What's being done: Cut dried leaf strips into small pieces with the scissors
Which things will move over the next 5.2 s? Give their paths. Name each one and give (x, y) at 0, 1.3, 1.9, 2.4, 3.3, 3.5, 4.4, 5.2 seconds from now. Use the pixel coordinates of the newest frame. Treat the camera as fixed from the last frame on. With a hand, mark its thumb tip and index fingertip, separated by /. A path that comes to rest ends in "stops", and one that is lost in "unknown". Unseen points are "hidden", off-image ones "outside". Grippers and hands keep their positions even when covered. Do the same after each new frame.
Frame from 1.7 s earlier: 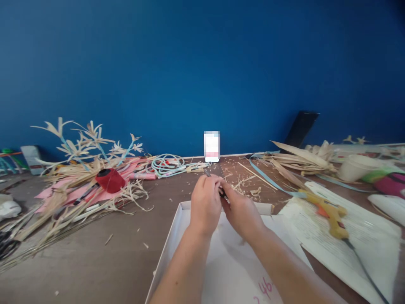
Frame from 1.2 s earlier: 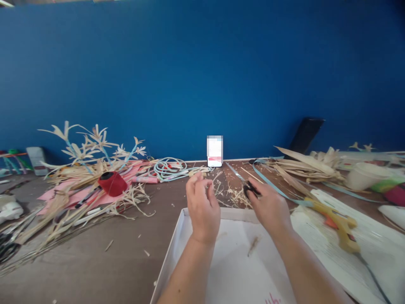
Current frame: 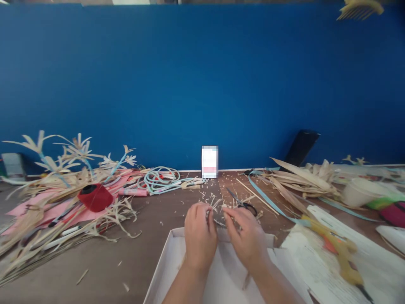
thin wooden stick: (256, 196) (256, 196) (256, 196) (256, 196) (256, 196) (256, 193) (255, 179) (221, 195)
left hand: (209, 213)/(213, 210) (218, 222)/(220, 217) (212, 219)/(214, 214) (206, 221)/(207, 218) (208, 222)/(211, 220) (208, 222)/(211, 221) (206, 218)/(209, 216) (196, 207)/(196, 204)
right hand: (232, 215)/(225, 207) (231, 219)/(230, 213) (227, 211)/(224, 204) (217, 218)/(220, 200) (216, 218)/(211, 211) (240, 203)/(234, 205) (264, 194)/(264, 198) (219, 209)/(217, 203)

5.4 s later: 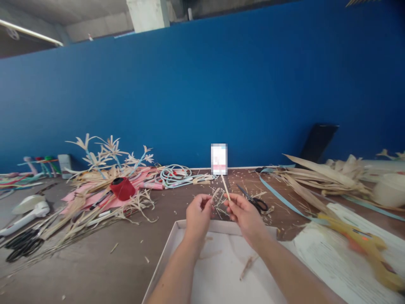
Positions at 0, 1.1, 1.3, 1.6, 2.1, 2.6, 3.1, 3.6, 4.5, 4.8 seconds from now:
thin wooden stick: (227, 193) (217, 197) (220, 192) (218, 196) (213, 200) (229, 195) (215, 197) (214, 200) (240, 181) (243, 180)
short pale leaf strip: (214, 196) (220, 198) (224, 196) (222, 197) (222, 210) (220, 196) (219, 205) (222, 201) (231, 243) (230, 242)
left hand: (212, 199)/(212, 198) (219, 203)/(220, 204) (218, 203)/(219, 204) (221, 207)/(221, 213) (219, 212)/(223, 219) (216, 206)/(220, 210) (218, 209)/(221, 216) (220, 208)/(223, 212) (234, 247)/(227, 252) (246, 281)/(244, 274)
right hand: (228, 199)/(225, 195) (224, 206)/(218, 198) (227, 204)/(222, 196) (226, 207)/(221, 199) (226, 212)/(216, 203) (233, 198)/(232, 187) (225, 207)/(220, 201) (225, 209)/(219, 198) (244, 194)/(242, 186) (246, 192)/(242, 187)

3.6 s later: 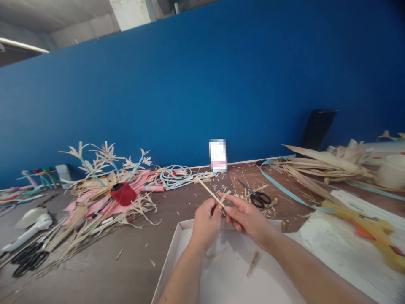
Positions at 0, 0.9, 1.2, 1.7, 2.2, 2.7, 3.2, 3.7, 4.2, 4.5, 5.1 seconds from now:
thin wooden stick: (216, 198) (240, 176) (243, 175) (261, 166) (245, 170) (239, 183) (237, 186) (221, 193) (218, 198) (218, 199) (223, 188)
brownish dried leaf scrap: (253, 263) (253, 263) (258, 260) (217, 200) (214, 207) (214, 207) (214, 207) hidden hidden hidden hidden
short pale leaf strip: (223, 198) (235, 239) stops
short pale leaf strip: hidden hidden (206, 245) (206, 245) (206, 245) (209, 245) (212, 244) (222, 211) (223, 215) (225, 212) (228, 201)
left hand: (222, 205)/(226, 209) (239, 244)/(233, 249) (254, 277)/(252, 270) (216, 202)/(217, 205) (251, 230)/(252, 232) (212, 236)/(217, 241) (208, 248)/(215, 251) (223, 210)/(220, 212) (222, 209)/(222, 210) (225, 211)/(225, 215) (225, 210)/(227, 210)
right hand: (227, 206)/(221, 195) (246, 189)/(243, 181) (248, 187)/(243, 183) (263, 179)/(257, 175) (252, 183)/(246, 179) (245, 189)/(238, 187) (241, 192)/(236, 189) (234, 205)/(225, 198) (234, 211)/(224, 204) (233, 212)/(224, 205) (236, 202)/(230, 200)

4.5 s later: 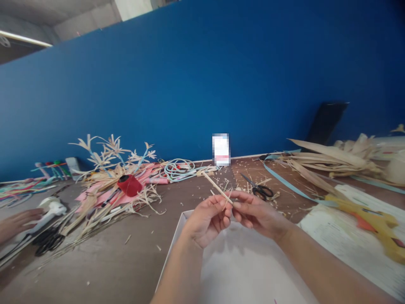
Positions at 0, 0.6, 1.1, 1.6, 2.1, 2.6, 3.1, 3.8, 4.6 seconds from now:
thin wooden stick: (220, 190) (225, 180) (214, 190) (216, 187) (220, 184) (216, 187) (217, 189) (240, 181) (226, 186)
short pale leaf strip: (227, 201) (230, 191) (223, 199) (226, 197) (225, 188) (227, 197) (226, 188) (225, 189) (226, 196)
left hand: (227, 201)/(227, 205) (226, 201)/(228, 201) (225, 201)/(227, 205) (223, 204)/(226, 206) (223, 199)/(226, 201) (223, 204)/(227, 207) (223, 201)/(226, 205) (222, 201)/(225, 204) (219, 207)/(221, 211)
right hand: (235, 202)/(226, 196) (237, 193)/(232, 191) (228, 201)/(221, 195) (238, 200)/(225, 189) (233, 194)/(227, 183) (234, 199)/(224, 190) (231, 198)/(224, 190) (243, 185)/(239, 178) (237, 192)/(230, 185)

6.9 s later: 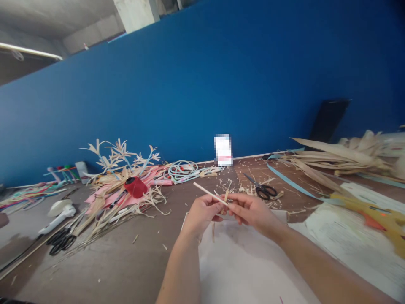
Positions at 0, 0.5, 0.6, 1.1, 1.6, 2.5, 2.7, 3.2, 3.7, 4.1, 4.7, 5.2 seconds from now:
thin wooden stick: (214, 196) (222, 186) (222, 186) (214, 196) (216, 192) (219, 196) (216, 194) (222, 187) (218, 190) (215, 195) (219, 189) (215, 194)
short pale leaf strip: (226, 197) (228, 198) (228, 197) (227, 195) (226, 201) (227, 196) (224, 203) (227, 196) (227, 190) (225, 203) (225, 189) (225, 204)
right hand: (230, 204)/(222, 195) (234, 195)/(228, 191) (234, 196)/(228, 191) (230, 203)/(222, 197) (239, 201)/(225, 192) (233, 206)/(222, 197) (234, 204)/(221, 197) (243, 200)/(228, 188) (232, 199)/(225, 190) (233, 203)/(221, 195) (232, 198)/(226, 188) (231, 202)/(220, 196)

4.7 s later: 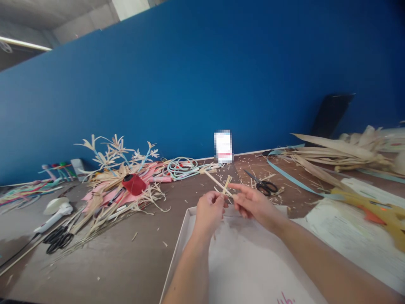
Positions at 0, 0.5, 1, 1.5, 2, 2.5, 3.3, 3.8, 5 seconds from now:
thin wooden stick: (220, 185) (217, 191) (235, 178) (235, 177) (235, 178) (224, 185) (224, 183) (216, 191) (218, 189)
short pale leaf strip: (227, 185) (226, 200) (242, 226) (248, 229) (248, 229) hidden hidden hidden hidden
short pale leaf strip: hidden hidden hidden hidden (213, 219) (227, 196) (229, 194) (228, 200) (228, 199)
left hand: (224, 198)/(227, 198) (224, 198)/(226, 203) (233, 218)/(230, 229) (211, 229)/(211, 227) (213, 218)/(216, 221) (227, 199)/(224, 197) (230, 200)/(230, 202) (224, 202)/(226, 203) (229, 199)/(234, 204)
right hand: (234, 194)/(228, 184) (232, 199)/(222, 192) (244, 186)/(238, 178) (243, 185)/(238, 181) (242, 186)/(237, 183) (238, 195)/(229, 186) (237, 194)/(229, 189) (236, 199)/(223, 192) (232, 198)/(222, 191)

